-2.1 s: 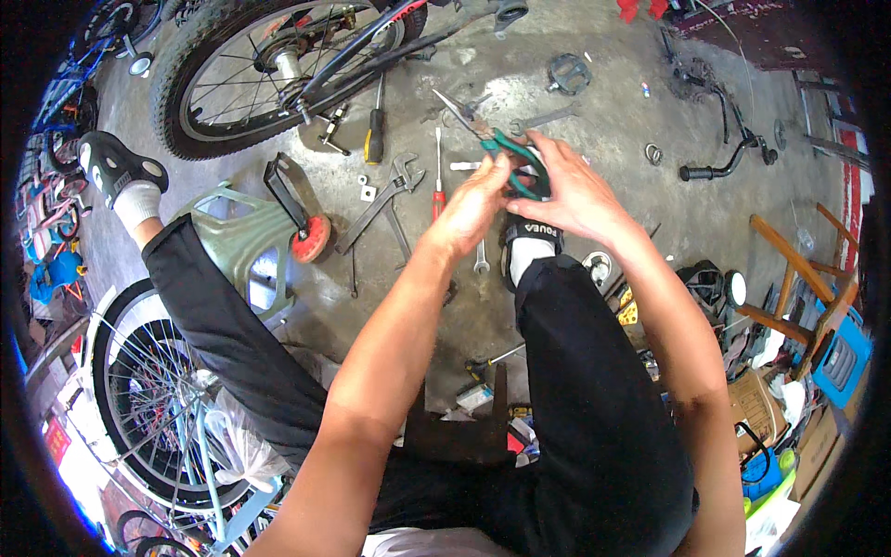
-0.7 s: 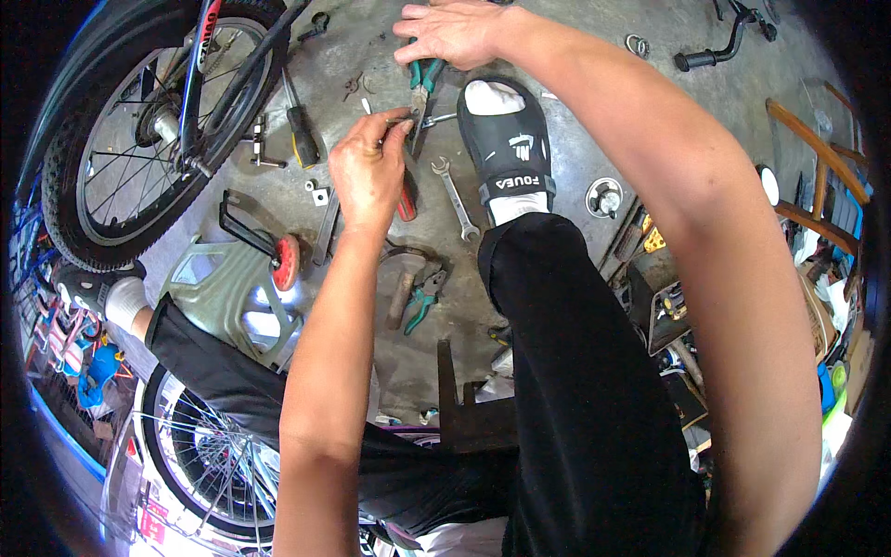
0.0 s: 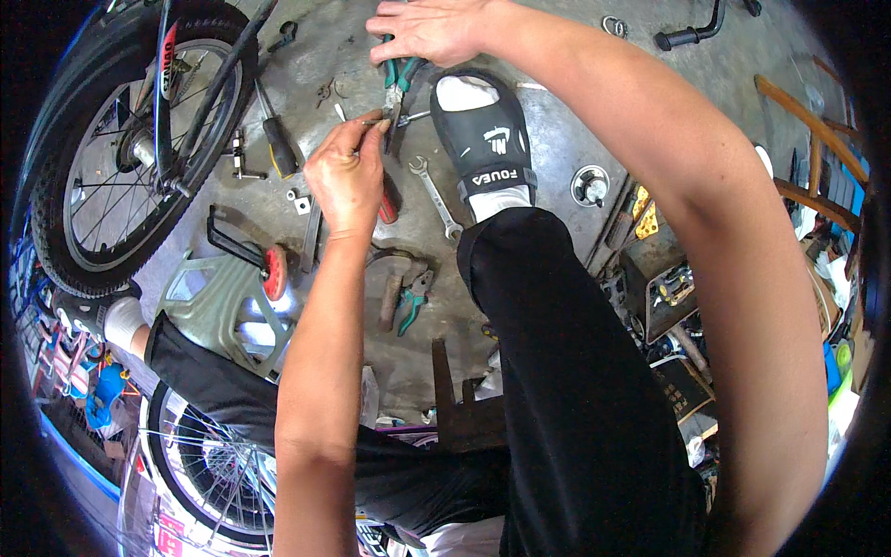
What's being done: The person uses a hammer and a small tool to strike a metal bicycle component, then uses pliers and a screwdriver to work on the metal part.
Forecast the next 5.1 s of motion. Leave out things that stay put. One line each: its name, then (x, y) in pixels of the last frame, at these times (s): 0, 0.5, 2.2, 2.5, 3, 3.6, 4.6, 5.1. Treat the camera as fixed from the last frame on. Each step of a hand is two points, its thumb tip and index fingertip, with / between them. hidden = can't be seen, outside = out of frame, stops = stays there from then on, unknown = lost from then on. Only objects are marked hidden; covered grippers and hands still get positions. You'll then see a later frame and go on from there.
green-handled needle-nose pliers: (397, 86) (416, 84) (409, 96) (405, 97) (404, 97) (413, 99) stops
wooden-handled claw hammer: (394, 283) (394, 283) (293, 171) (353, 167) (332, 168) (291, 154) hidden (168, 160)
left hand: (381, 124)/(376, 115) (393, 120)/(388, 108) (334, 224)/(303, 210) (362, 225)/(337, 219) (351, 219)/(327, 215) (324, 228)/(286, 208) (190, 264)/(203, 234) (262, 249)/(255, 220)
right hand: (424, 46)/(379, 57) (430, 50)/(404, 51) (430, 57)/(411, 57) (427, 60)/(409, 59) (424, 63)/(407, 63) (429, 66)/(416, 66) stops

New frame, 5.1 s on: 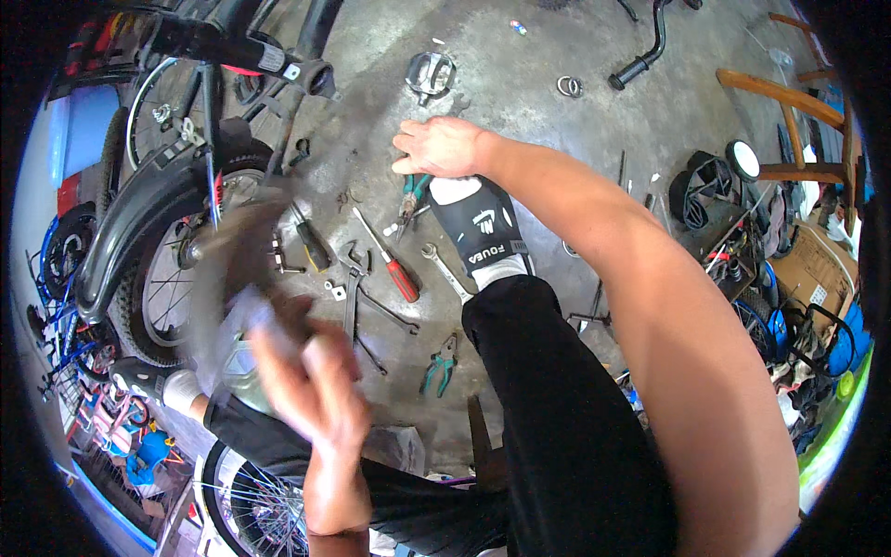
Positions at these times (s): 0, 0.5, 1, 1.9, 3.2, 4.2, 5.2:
green-handled needle-nose pliers: (411, 196) (408, 197) (406, 196) (433, 225) (488, 180) (440, 217) (428, 202)
wooden-handled claw hammer: (246, 295) (355, 295) (412, 338) (424, 330) (414, 313) (403, 315) (403, 315)
silver brake caliper with long bolt: (402, 223) (398, 225) (404, 228) (418, 245) (456, 171) (415, 219) (402, 212)
left hand: (308, 340)/(300, 320) (374, 324)/(362, 333) (426, 357)/(430, 370) (439, 353)/(433, 365) (422, 332)/(416, 345) (404, 235)/(408, 248) (378, 222)/(370, 232)
right hand: (412, 167)/(406, 166) (413, 165)/(405, 166) (434, 170)/(416, 166) (470, 209)/(448, 191) (497, 215)/(493, 175) (471, 244)/(472, 202) (456, 229)/(460, 192)

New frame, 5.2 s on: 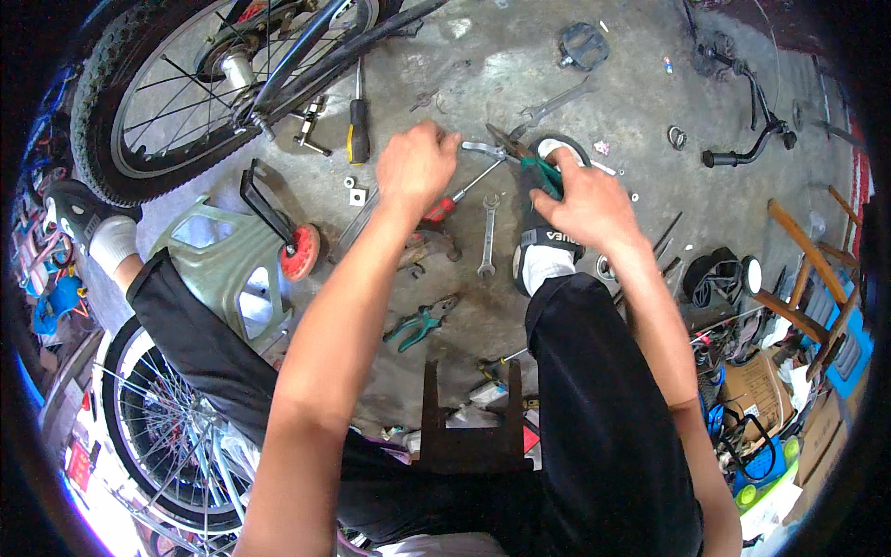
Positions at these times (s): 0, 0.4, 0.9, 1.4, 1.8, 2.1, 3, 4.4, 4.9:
wooden-handled claw hammer: (429, 252) (429, 252) (425, 255) (446, 127) (445, 156) (364, 150) (458, 143) (370, 241) (64, 324)
left hand: (456, 143)/(437, 149) (430, 266)/(415, 245) (420, 285)/(400, 270) (472, 223)/(428, 176) (448, 209)/(421, 193) (463, 198)/(432, 179) (455, 190)/(427, 183) (461, 210)/(436, 196) (483, 169)/(442, 147)
right hand: (542, 197)/(559, 166) (559, 182)/(567, 152) (566, 177)/(561, 151) (564, 182)/(571, 170) (564, 183)/(564, 173) (564, 182)/(565, 172) (562, 184)/(561, 173) (557, 186)/(553, 173) (555, 185)/(551, 170)

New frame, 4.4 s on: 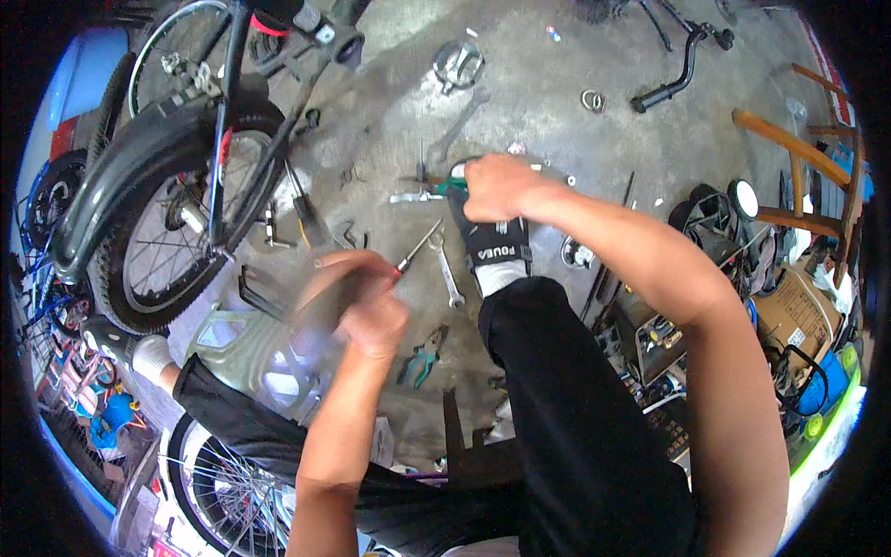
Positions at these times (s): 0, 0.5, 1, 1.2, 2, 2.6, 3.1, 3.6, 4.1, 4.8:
green-handled needle-nose pliers: (441, 187) (450, 186) (451, 186) (448, 183) (447, 171) (442, 186) (427, 192) (465, 173) (451, 193) (455, 172)
wooden-handled claw hammer: (320, 313) (132, 393) (298, 174) (210, 271) (421, 295) (407, 274) (417, 282) (415, 286) stops
silver brake caliper with long bolt: (418, 196) (425, 193) (424, 193) (425, 194) (423, 193) (420, 202) (426, 211) (435, 180) (409, 176) (421, 162)
left hand: (383, 267)/(363, 262) (324, 257)/(315, 243) (342, 240)/(321, 234) (320, 288)/(305, 261) (429, 323)/(425, 335) (417, 303)/(412, 320) (427, 308)/(417, 322) (428, 315)/(412, 323) (426, 317)/(406, 323) (360, 305)/(336, 299)
right hand: (485, 205)/(484, 192) (483, 205)/(481, 191) (484, 203)/(483, 188) (487, 203)/(485, 190) (487, 187)/(496, 184) (494, 185)/(473, 166) (466, 171)/(451, 162) (490, 214)/(493, 205) (478, 223)/(469, 230) (472, 215)/(482, 192)

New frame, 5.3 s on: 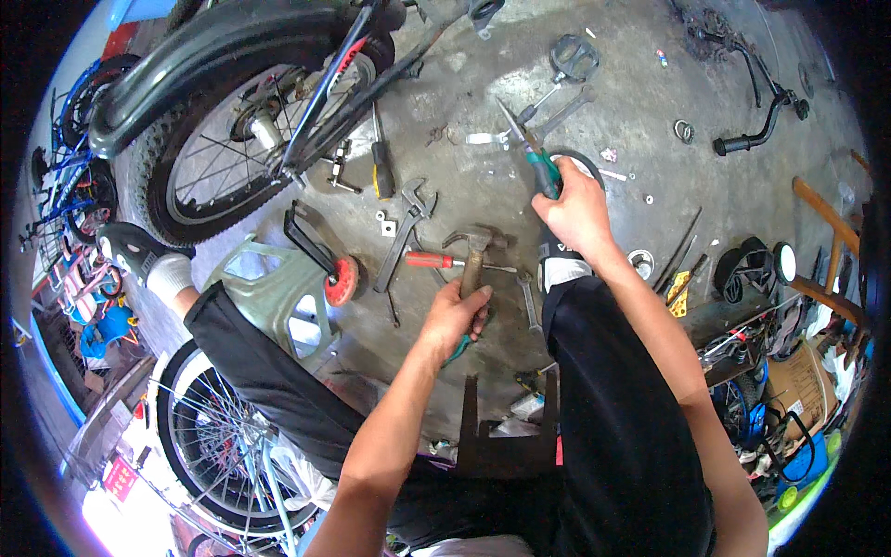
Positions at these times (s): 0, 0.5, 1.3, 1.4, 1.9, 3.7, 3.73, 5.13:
green-handled needle-nose pliers: (536, 155) (517, 178) (545, 146) (537, 152) (537, 164) (546, 160) (545, 160) (524, 174)
wooden-handled claw hammer: (473, 260) (455, 186) (432, 170) (451, 171) (415, 179) (515, 214) stops
green-handled combination pliers: (458, 347) (458, 347) (458, 347) (458, 347) (458, 347) (446, 186) (448, 183) (468, 186)
silver brake caliper with long bolt: (503, 136) (487, 171) (510, 128) (503, 137) (502, 147) (507, 143) (506, 142) (484, 148)
left hand: (488, 289)/(477, 296) (442, 244)/(426, 233) (450, 223)/(426, 220) (462, 227)/(435, 220) (438, 233)/(417, 238) (446, 227)/(425, 204) (447, 219)/(426, 196) (463, 233)/(446, 216)
right hand: (540, 199)/(557, 180) (540, 206)/(554, 185) (559, 184)/(572, 162) (553, 196)/(565, 176) (543, 212)/(556, 190) (545, 215)/(545, 194) (544, 216)/(544, 194) (539, 210)/(550, 182)

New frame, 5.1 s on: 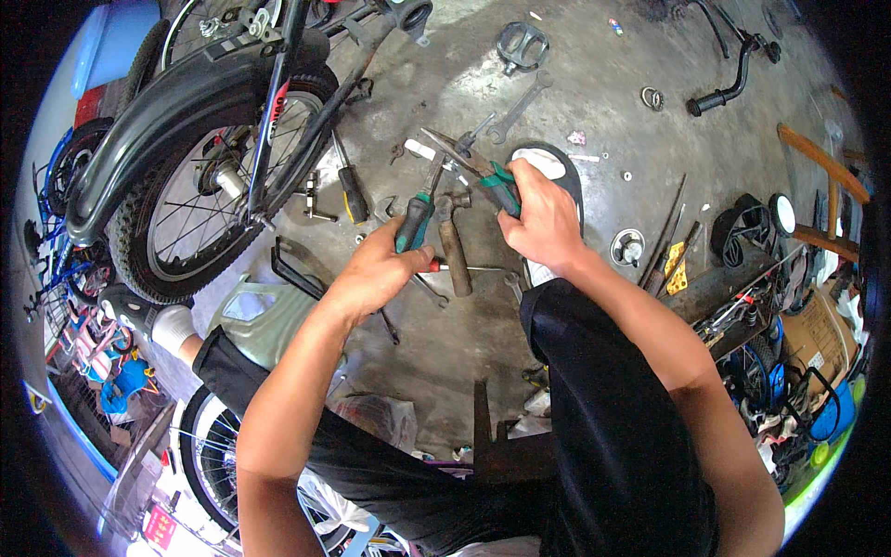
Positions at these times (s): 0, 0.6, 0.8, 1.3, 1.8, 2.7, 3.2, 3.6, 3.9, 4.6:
green-handled needle-nose pliers: (487, 175) (494, 166) (491, 164) (505, 158) (480, 151) (477, 157) (486, 153) (495, 163) (501, 201) (498, 201)
green-handled combination pliers: (422, 205) (429, 203) (428, 202) (456, 186) (426, 164) (442, 182) (446, 181) (441, 204) (457, 254) (437, 245)
silver brake caliper with long bolt: (441, 157) (447, 158) (442, 153) (465, 132) (440, 120) (434, 137) (437, 132) (438, 153) (461, 209) (460, 210)
left hand: (432, 249)/(416, 233) (442, 253)/(416, 235) (436, 252)/(413, 223) (463, 221)/(426, 197) (439, 208)/(390, 184) (464, 228)/(424, 212) (472, 224)/(439, 212) (457, 238)/(411, 203) (473, 298)/(445, 251) (424, 292)/(401, 221)
right hand: (509, 210)/(515, 180) (517, 192)/(523, 167) (515, 193)/(518, 165) (510, 202)/(528, 178) (475, 213)/(477, 203) (490, 207)/(509, 190) (490, 206)/(505, 182) (523, 185)/(527, 159) (534, 178)/(526, 170) (528, 172)/(519, 165)

